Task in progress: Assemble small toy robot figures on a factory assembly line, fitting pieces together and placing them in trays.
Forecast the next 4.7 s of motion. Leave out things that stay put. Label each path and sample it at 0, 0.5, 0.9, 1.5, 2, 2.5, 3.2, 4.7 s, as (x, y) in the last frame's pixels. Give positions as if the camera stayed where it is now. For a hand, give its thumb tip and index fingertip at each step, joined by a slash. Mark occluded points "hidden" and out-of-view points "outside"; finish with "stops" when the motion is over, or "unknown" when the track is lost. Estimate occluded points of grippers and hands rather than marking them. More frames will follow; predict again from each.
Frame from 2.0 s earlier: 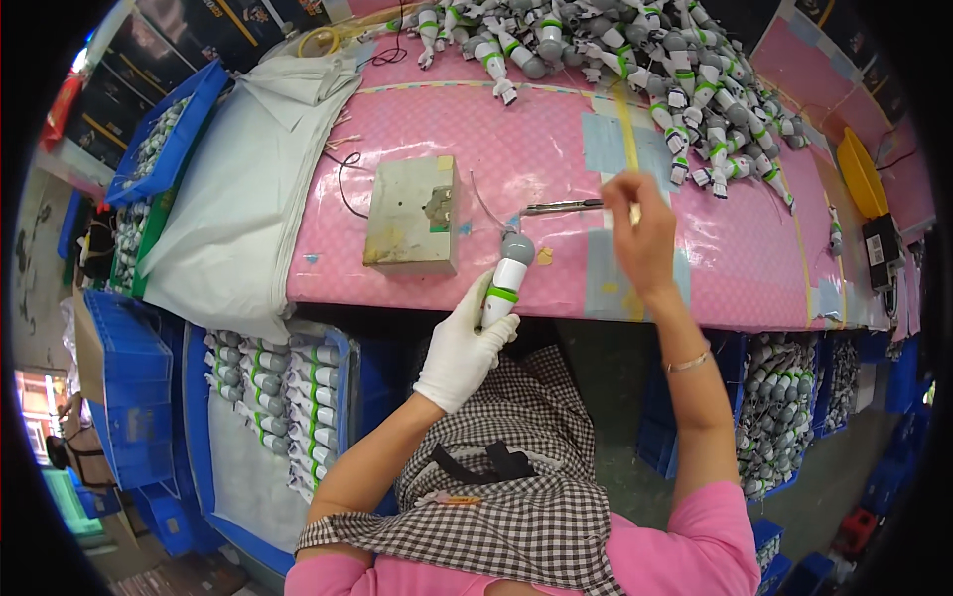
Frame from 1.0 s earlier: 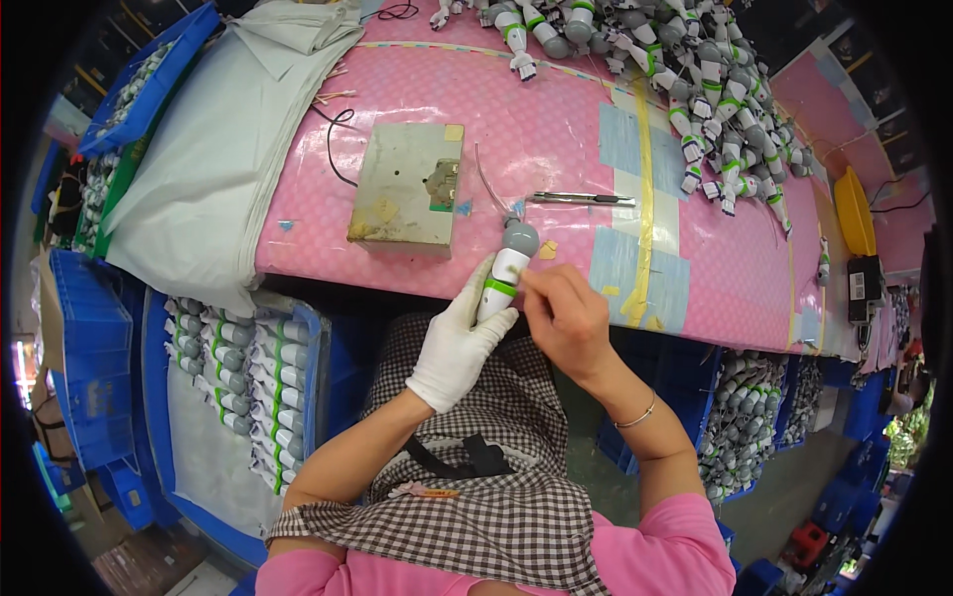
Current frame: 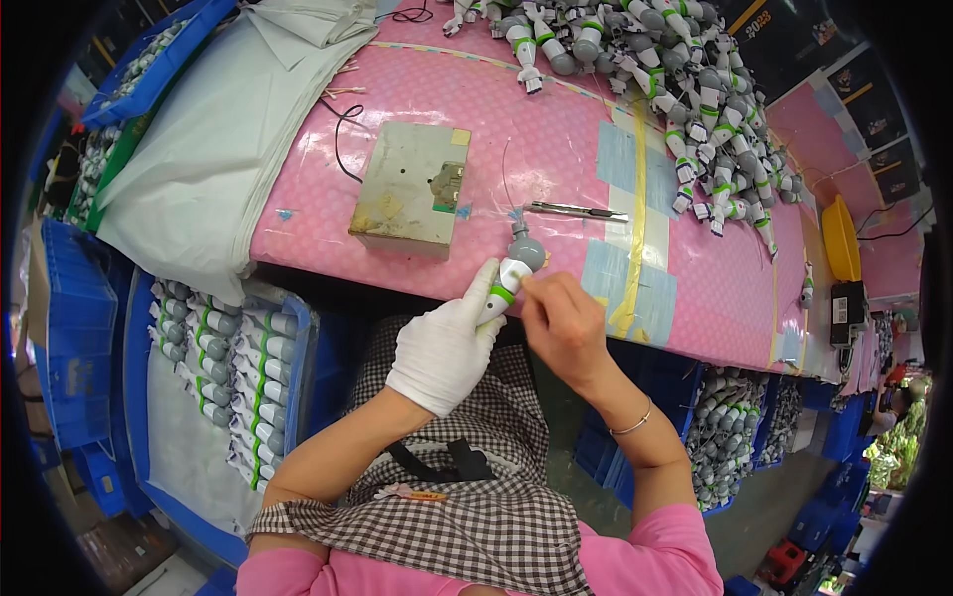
small thin swab stick: (521, 280) (524, 279) (517, 287) (519, 295) (517, 289) (532, 272) (542, 261) (543, 264)
right hand: (536, 289)/(533, 280) (534, 291)/(530, 282) (532, 294)/(528, 287) (527, 302)/(524, 295) (531, 301)/(528, 293) (541, 287)/(540, 282) (553, 275)/(554, 270) (559, 270)/(554, 263)

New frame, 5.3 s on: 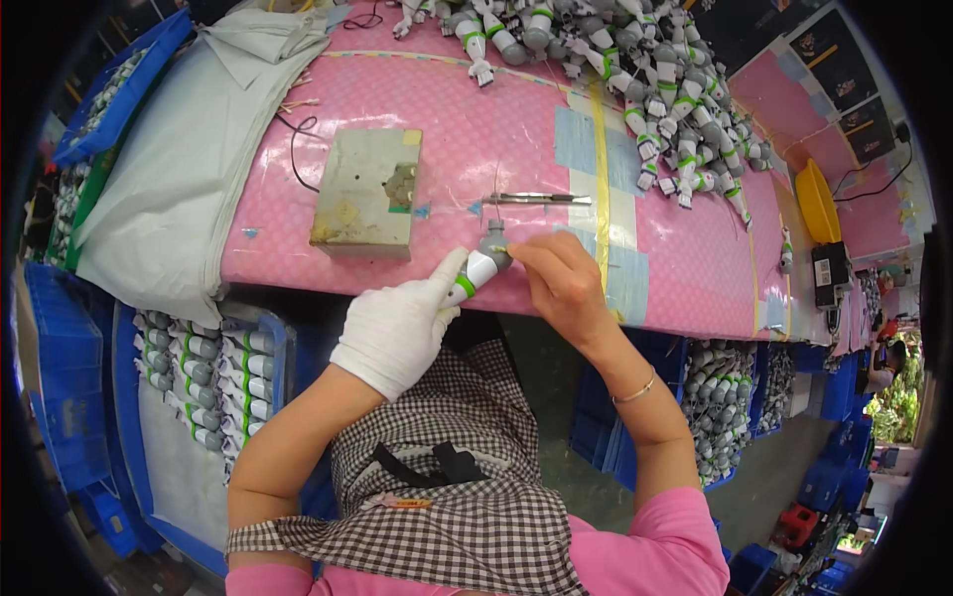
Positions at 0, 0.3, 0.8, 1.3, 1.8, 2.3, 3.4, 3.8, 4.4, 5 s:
white, green and grey toy robot arm with wire: (468, 280) (469, 281) (458, 276) (451, 275) (397, 272) (381, 302) (450, 269) stops
small thin swab stick: (505, 250) (510, 256) (502, 270) (585, 187) hidden hidden hidden hidden hidden hidden
left hand: (450, 317)/(456, 253) (449, 315)/(456, 254) (443, 311)/(443, 253) (469, 260)/(461, 228) (360, 237)/(400, 224) (385, 292)/(389, 272) (458, 260)/(448, 249) unknown
right hand: (529, 260)/(518, 249) (533, 263)/(519, 252) (539, 263)/(524, 257) (589, 201)/(583, 186) (440, 359)/(433, 317) (513, 284)/(504, 269) (494, 286)/(504, 278) (495, 288)/(499, 280) (499, 290)/(508, 284) (497, 281)/(504, 275)

